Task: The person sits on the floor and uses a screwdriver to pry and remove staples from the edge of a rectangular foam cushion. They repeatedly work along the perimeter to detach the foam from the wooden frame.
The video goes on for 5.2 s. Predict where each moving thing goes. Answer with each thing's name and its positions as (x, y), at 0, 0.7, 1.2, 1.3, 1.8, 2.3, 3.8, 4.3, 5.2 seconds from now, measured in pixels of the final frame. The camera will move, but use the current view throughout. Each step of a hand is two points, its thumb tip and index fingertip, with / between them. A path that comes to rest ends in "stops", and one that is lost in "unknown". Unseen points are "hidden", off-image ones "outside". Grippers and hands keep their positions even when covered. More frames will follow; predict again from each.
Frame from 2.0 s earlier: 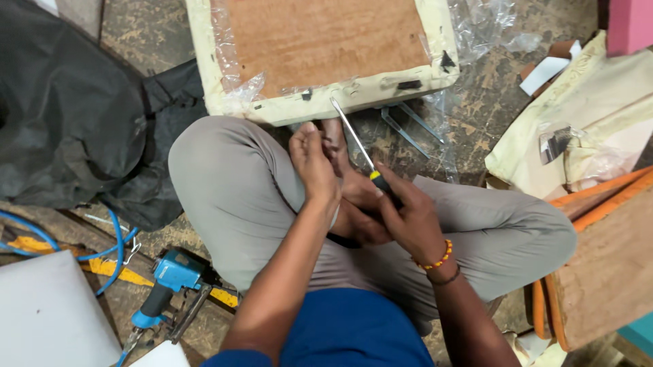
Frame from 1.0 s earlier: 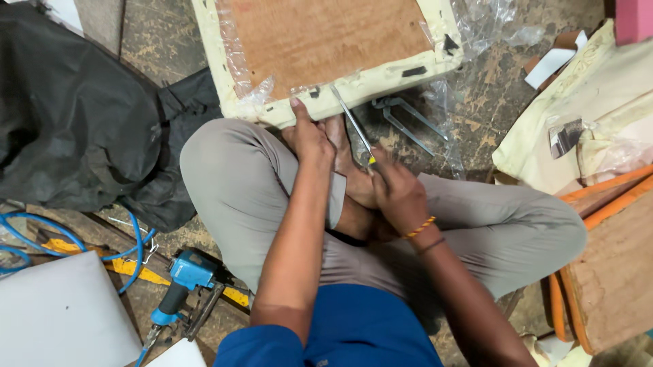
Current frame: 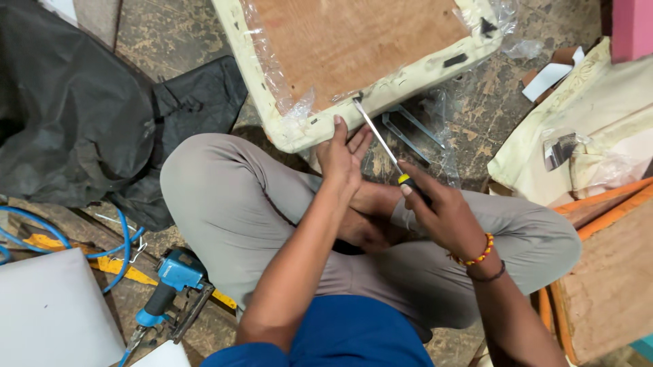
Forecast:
screwdriver with black and yellow handle: (397, 167) (390, 173) (382, 164) (381, 165) (384, 175) (367, 173) (375, 174) (377, 171) (363, 185)
plywood-backed cream cushion: (347, 43) (345, 46) (343, 54) (342, 50) (346, 56) (347, 55) (345, 45) (348, 51) (354, 46)
left hand: (340, 119)/(347, 119) (320, 79)/(314, 61) (238, 14)/(226, 35) (238, 10)/(224, 32) (240, 17)/(227, 41) (245, 16)/(230, 40) (247, 8)/(234, 37) (249, 14)/(239, 42) (253, 11)/(239, 38)
right hand: (406, 194)/(402, 165) (398, 199)/(394, 172) (385, 194)/(387, 162) (384, 194)/(387, 163) (384, 201)/(388, 172) (369, 194)/(373, 165) (374, 199)/(377, 173) (378, 196)/(381, 171) (371, 208)/(369, 183)

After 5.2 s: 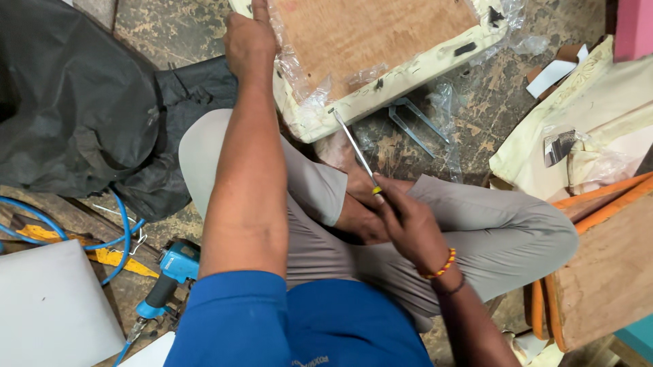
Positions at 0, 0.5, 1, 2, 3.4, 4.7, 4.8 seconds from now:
screwdriver with black and yellow handle: (371, 178) (349, 183) (348, 175) (375, 174) (442, 138) (415, 126) (409, 128)
plywood-backed cream cushion: (362, 37) (363, 45) (367, 29) (366, 37) outside outside outside
left hand: outside/(243, 24) (259, 7)/(246, 21) outside/(251, 26) outside/(248, 26) outside (420, 81)/(377, 9) (415, 86)/(376, 12)
right hand: (379, 202)/(377, 177) (348, 206)/(352, 183) (349, 196)/(351, 170) (377, 198)/(367, 174) (440, 167)/(451, 139) (407, 160)/(420, 129) (398, 163)/(411, 133)

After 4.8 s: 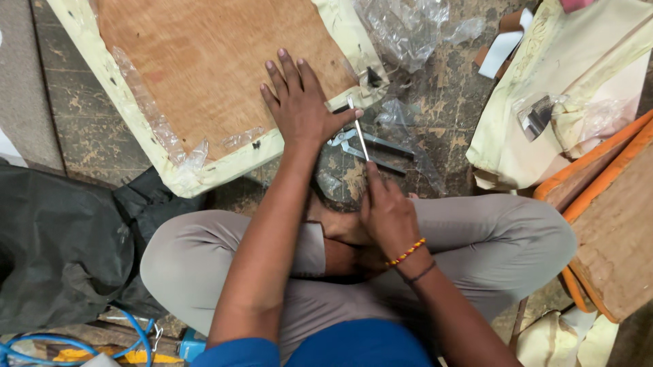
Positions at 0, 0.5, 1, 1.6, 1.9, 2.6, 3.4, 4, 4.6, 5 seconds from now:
screwdriver with black and yellow handle: (366, 158) (351, 157) (397, 137) (389, 174) (380, 177) (369, 201) (350, 155) (352, 147) (353, 136) (343, 151)
plywood-backed cream cushion: (219, 61) (215, 61) (210, 52) (195, 55) (194, 62) (194, 64) (192, 52) (187, 56) (185, 26) (185, 32)
left hand: (360, 113)/(296, 58) (353, 109)/(295, 55) (339, 119)/(295, 55) (255, 105)/(255, 69) (298, 130)/(314, 117) (300, 130)/(304, 124) (304, 125)/(298, 121) (303, 126)/(303, 122) (302, 114)/(298, 108) (291, 123)/(289, 122)
right hand: (368, 194)/(370, 163) (350, 180)/(356, 155) (401, 169)/(404, 142) (396, 200)/(396, 174) (388, 202)/(389, 175) (376, 226)/(377, 199) (363, 186)/(359, 156) (364, 168)/(358, 147) (365, 150)/(353, 134) (355, 178)/(350, 154)

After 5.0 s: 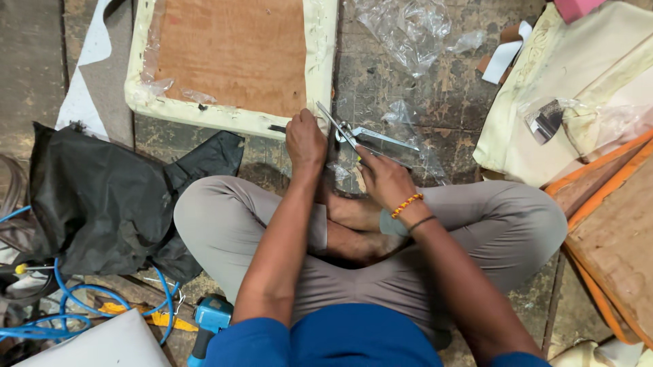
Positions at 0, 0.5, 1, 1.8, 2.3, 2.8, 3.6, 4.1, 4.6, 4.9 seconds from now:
screwdriver with black and yellow handle: (352, 145) (347, 160) (338, 173) (336, 156) (343, 140) (341, 148) (331, 151) (374, 140) (363, 168) (357, 163)
plywood-backed cream cushion: (233, 46) (225, 54) (226, 65) (221, 56) (221, 61) (225, 77) (221, 56) (219, 51) (229, 53) (228, 62)
left hand: (311, 123)/(309, 121) (289, 127)/(285, 129) (291, 132)/(288, 133) (290, 128)/(286, 132) (288, 127)/(284, 131) (294, 129)/(290, 133) (286, 121)/(283, 126) (295, 112)/(292, 117) (314, 108)/(325, 91) (325, 90)/(320, 77)
right hand: (363, 170)/(359, 147) (358, 180)/(352, 156) (350, 192)/(343, 171) (352, 178)/(337, 155) (359, 164)/(349, 144) (353, 169)/(342, 146) (338, 155)/(331, 149) (377, 162)/(379, 138) (373, 192)/(372, 170) (366, 186)/(365, 164)

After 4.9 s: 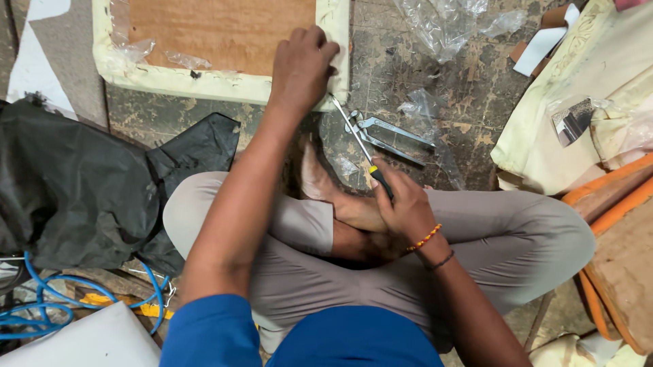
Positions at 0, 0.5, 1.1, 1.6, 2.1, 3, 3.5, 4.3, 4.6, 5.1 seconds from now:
screwdriver with black and yellow handle: (368, 159) (366, 160) (347, 164) (362, 145) (373, 144) (392, 139) (381, 135) stops
plywood-backed cream cushion: (220, 29) (222, 34) (222, 34) (223, 35) (220, 33) (224, 44) (226, 52) (227, 60) stops
left hand: (335, 70)/(331, 54) (329, 110)/(284, 41) (339, 111)/(284, 46) (344, 97)/(284, 40) (350, 95)/(283, 38) (342, 86)/(286, 38) (343, 68)/(290, 42) (343, 67)/(289, 41) (340, 63)/(294, 47) (332, 86)/(301, 57)
right hand: (376, 185)/(377, 161) (372, 185)/(374, 161) (342, 182)/(347, 183) (358, 163)/(371, 155) (370, 158)/(370, 163) (398, 159)/(401, 134) (386, 157)/(390, 132) stops

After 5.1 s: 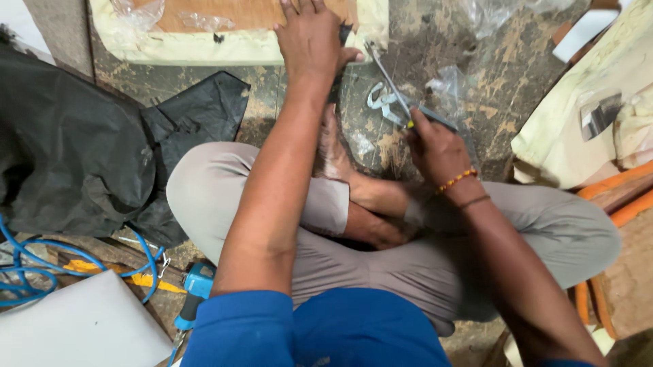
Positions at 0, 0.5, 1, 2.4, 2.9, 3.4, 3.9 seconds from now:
screwdriver with black and yellow handle: (405, 112) (389, 103) (414, 109) (401, 110) (410, 105) (414, 101) (422, 96)
plywood-backed cream cushion: (239, 13) (238, 2) (240, 13) (236, 13) (239, 18) (238, 26) (241, 39)
left hand: (355, 52)/(323, 14) (350, 59)/outside (354, 61)/outside (343, 63)/(322, 18) (342, 61)/(327, 24) (343, 60)/(323, 30) (343, 60)/(322, 38)
right hand: (405, 134)/(413, 110) (390, 122)/(390, 108) (414, 126)/(420, 105) (399, 125)/(406, 109) (412, 121)/(420, 107) (416, 120)/(428, 100) (424, 117)/(435, 100)

